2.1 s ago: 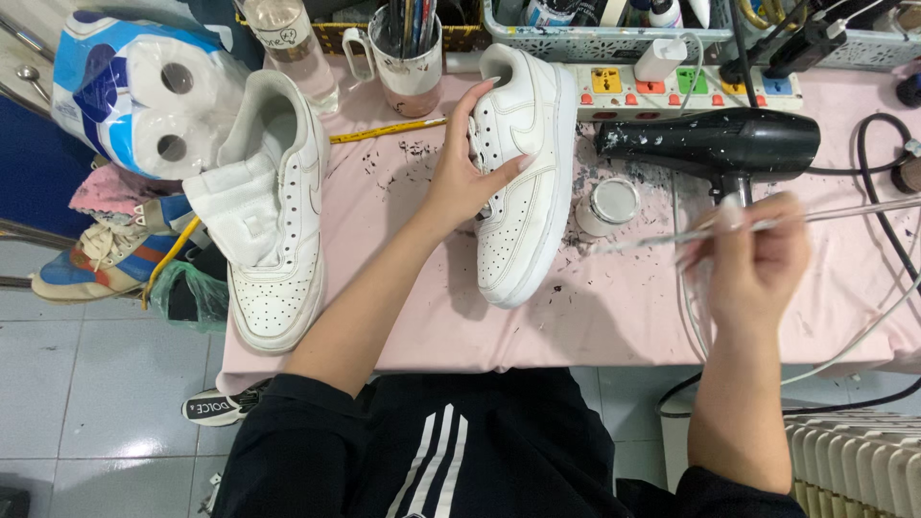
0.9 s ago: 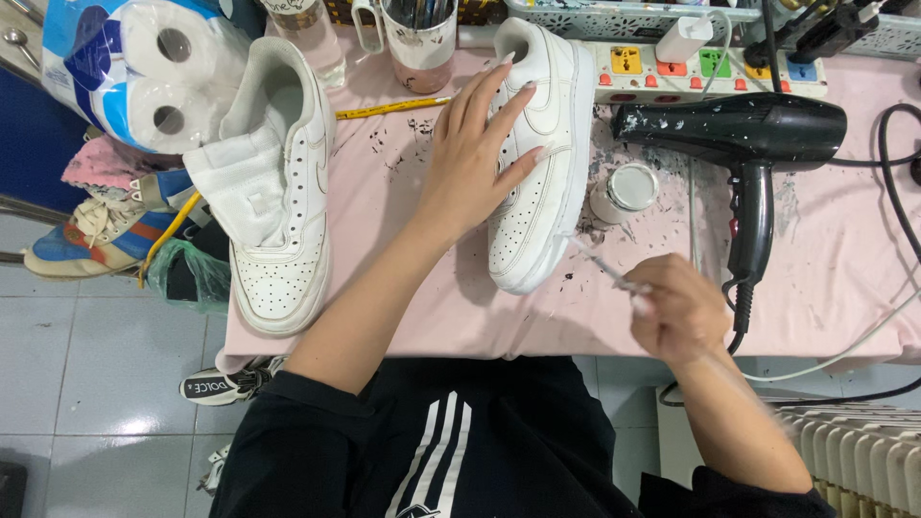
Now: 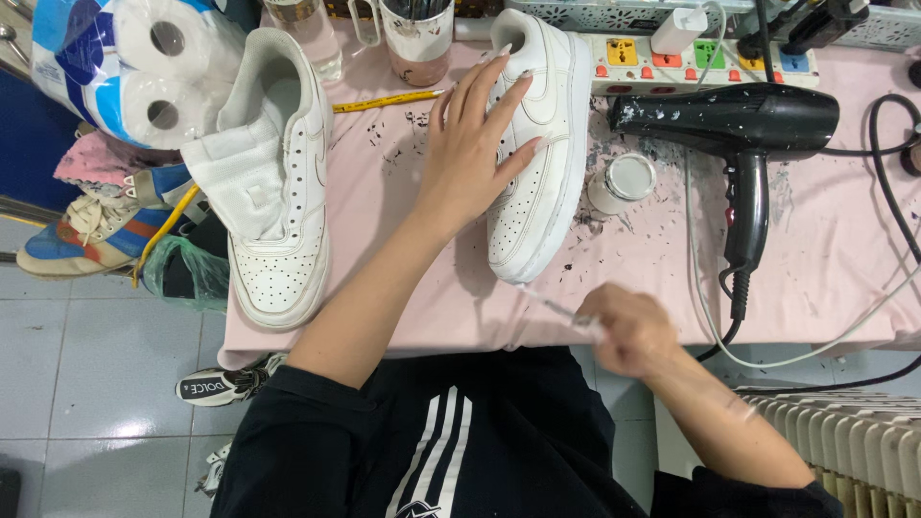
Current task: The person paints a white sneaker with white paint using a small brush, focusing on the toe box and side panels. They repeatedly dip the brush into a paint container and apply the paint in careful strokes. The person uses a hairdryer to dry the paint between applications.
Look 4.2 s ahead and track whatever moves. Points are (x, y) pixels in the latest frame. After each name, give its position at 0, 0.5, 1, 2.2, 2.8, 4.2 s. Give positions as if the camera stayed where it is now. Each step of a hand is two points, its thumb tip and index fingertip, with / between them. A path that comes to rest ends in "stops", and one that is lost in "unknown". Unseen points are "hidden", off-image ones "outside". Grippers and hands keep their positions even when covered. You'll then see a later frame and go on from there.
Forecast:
long thin paintbrush: (636, 350) (614, 370) (610, 378) (612, 371) (600, 379) (583, 374)
right hand: (584, 303)/(594, 325) (574, 328)/(594, 340) (588, 323)/(596, 344) (570, 324)/(589, 336) (575, 332)/(590, 350) (555, 332)/(575, 344)

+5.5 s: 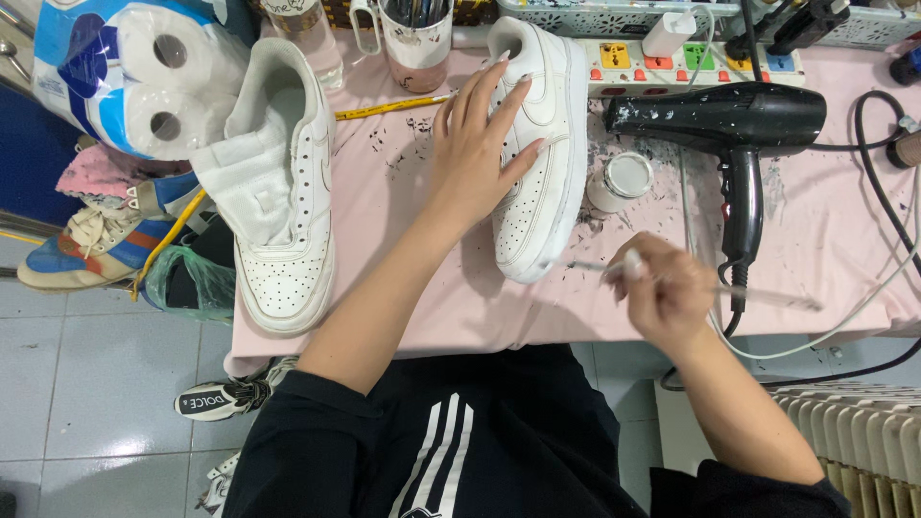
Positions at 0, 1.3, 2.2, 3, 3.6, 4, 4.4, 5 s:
long thin paintbrush: (682, 283) (681, 264) (704, 180) (686, 302) (681, 311) (806, 126) (704, 146) (692, 146)
right hand: (631, 252)/(633, 265) (622, 252)/(630, 264) (649, 158)/(664, 169) (634, 251)/(650, 282) (631, 265)/(639, 289) (770, 106)/(766, 136) (679, 134)/(687, 149) (665, 138)/(675, 150)

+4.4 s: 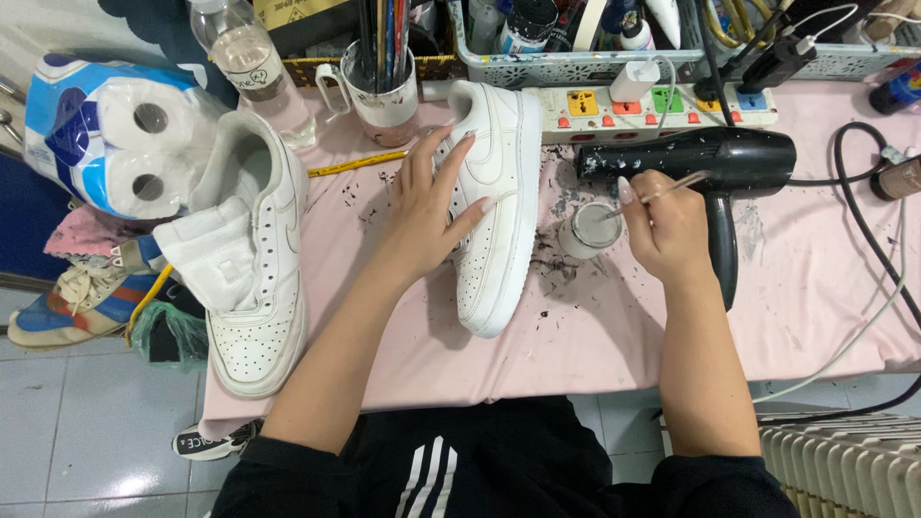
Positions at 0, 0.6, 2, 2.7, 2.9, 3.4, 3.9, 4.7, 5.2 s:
long thin paintbrush: (651, 197) (642, 195) (665, 221) (661, 250) (692, 223) (668, 252) (662, 270) (667, 226) (649, 326)
right hand: (626, 185)/(635, 199) (616, 188)/(627, 199) (628, 194)/(636, 200) (615, 223)/(618, 236) (646, 204)/(643, 214) (637, 232)/(637, 244) (627, 248)/(628, 259) (641, 215)/(641, 230) (602, 284)/(615, 303)

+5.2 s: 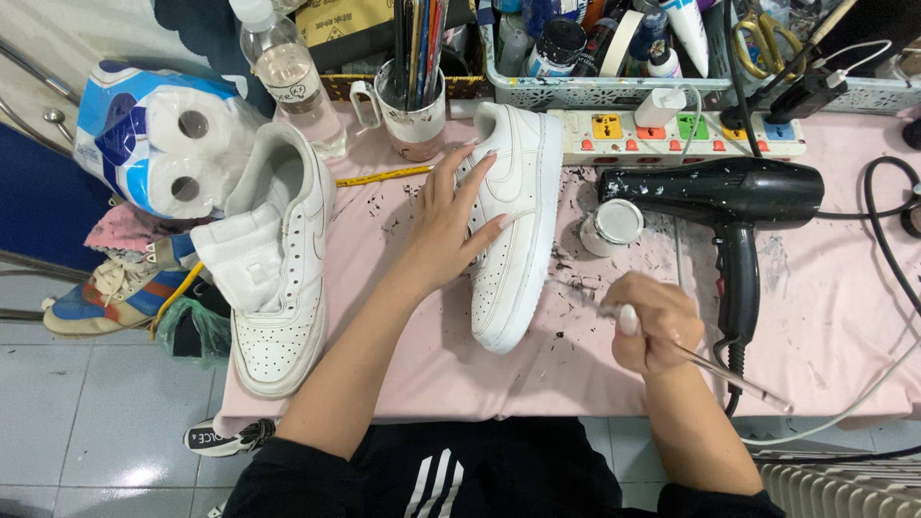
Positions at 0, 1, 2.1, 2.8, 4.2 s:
long thin paintbrush: (668, 344) (671, 300) (690, 261) (656, 300) (623, 392)
left hand: (507, 221)/(489, 155) (504, 220)/(486, 154) (505, 222)/(486, 156) (513, 220)/(467, 145) (513, 220)/(466, 151)
right hand: (621, 299)/(634, 318) (626, 269)/(640, 281) (645, 237)/(652, 251) (611, 265)/(627, 277) (573, 359)/(589, 371)

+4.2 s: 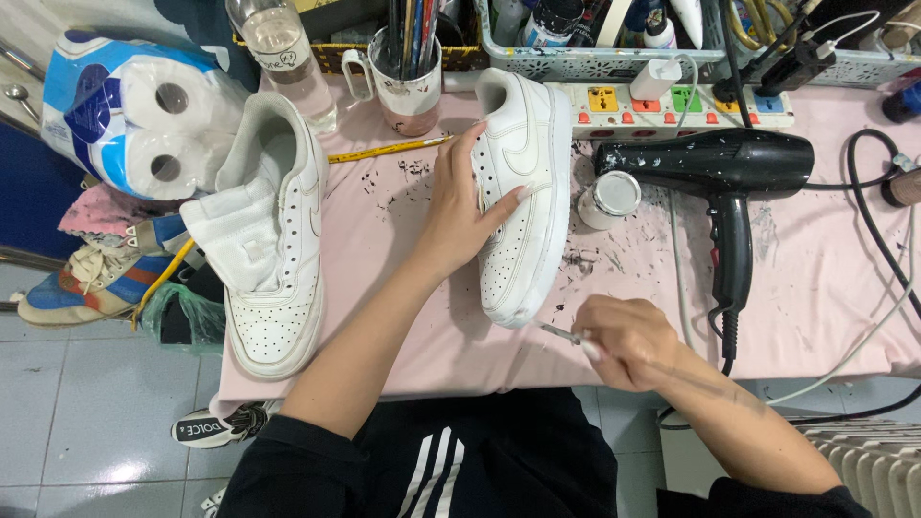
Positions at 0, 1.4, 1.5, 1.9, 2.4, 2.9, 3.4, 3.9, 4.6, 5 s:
white sneaker with bright white sole: (524, 197) (498, 207) (492, 204) (490, 192) (504, 212) (503, 211) (500, 212) stops
long thin paintbrush: (642, 363) (766, 163) (763, 162) (760, 163) (665, 179) (696, 170) (703, 177) (663, 223) (659, 300) (641, 291)
left hand: (523, 195)/(475, 125) (472, 146)/(474, 118) (465, 141)/(463, 111) (450, 138)/(446, 105) (498, 168)/(485, 129) (503, 175)/(489, 128) (503, 182)/(486, 127) stops
right hand: (591, 332)/(606, 344) (750, 143)/(742, 165) (747, 142)/(737, 168) (743, 142)/(735, 167) (649, 169)/(661, 180) (679, 154)/(684, 173) (696, 160)/(693, 179) (621, 197)/(631, 208) (608, 275)/(616, 282) (600, 262)/(615, 271)

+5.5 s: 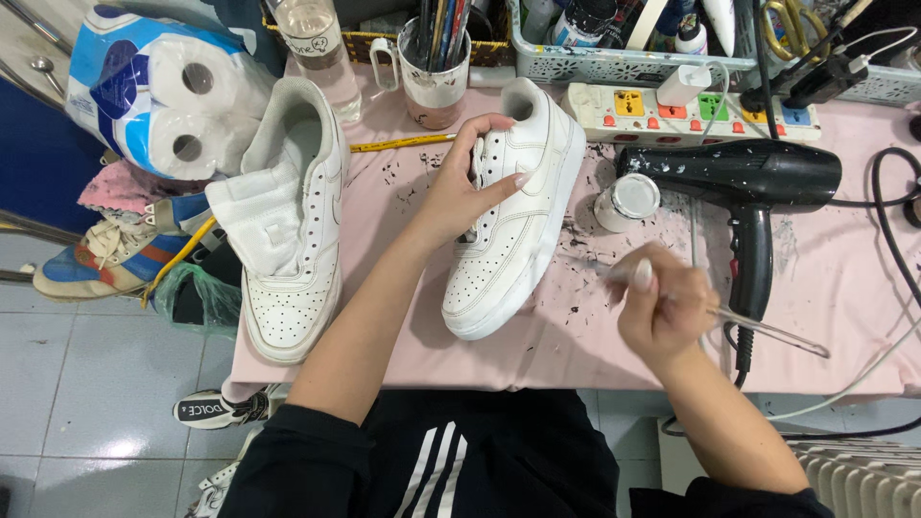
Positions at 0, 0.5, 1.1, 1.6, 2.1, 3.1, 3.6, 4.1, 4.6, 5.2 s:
long thin paintbrush: (686, 301) (588, 403) (676, 289) (702, 204) (635, 376) (702, 193) (695, 215) (680, 229) (729, 175) (674, 214)
right hand: (636, 266)/(640, 273) (537, 361)/(554, 371) (638, 256)/(645, 260) (670, 189)/(669, 204) (599, 333)/(606, 352) (663, 178)/(664, 193) (663, 201)/(666, 214) (637, 205)/(645, 222) (740, 151)/(729, 170) (638, 190)/(646, 199)

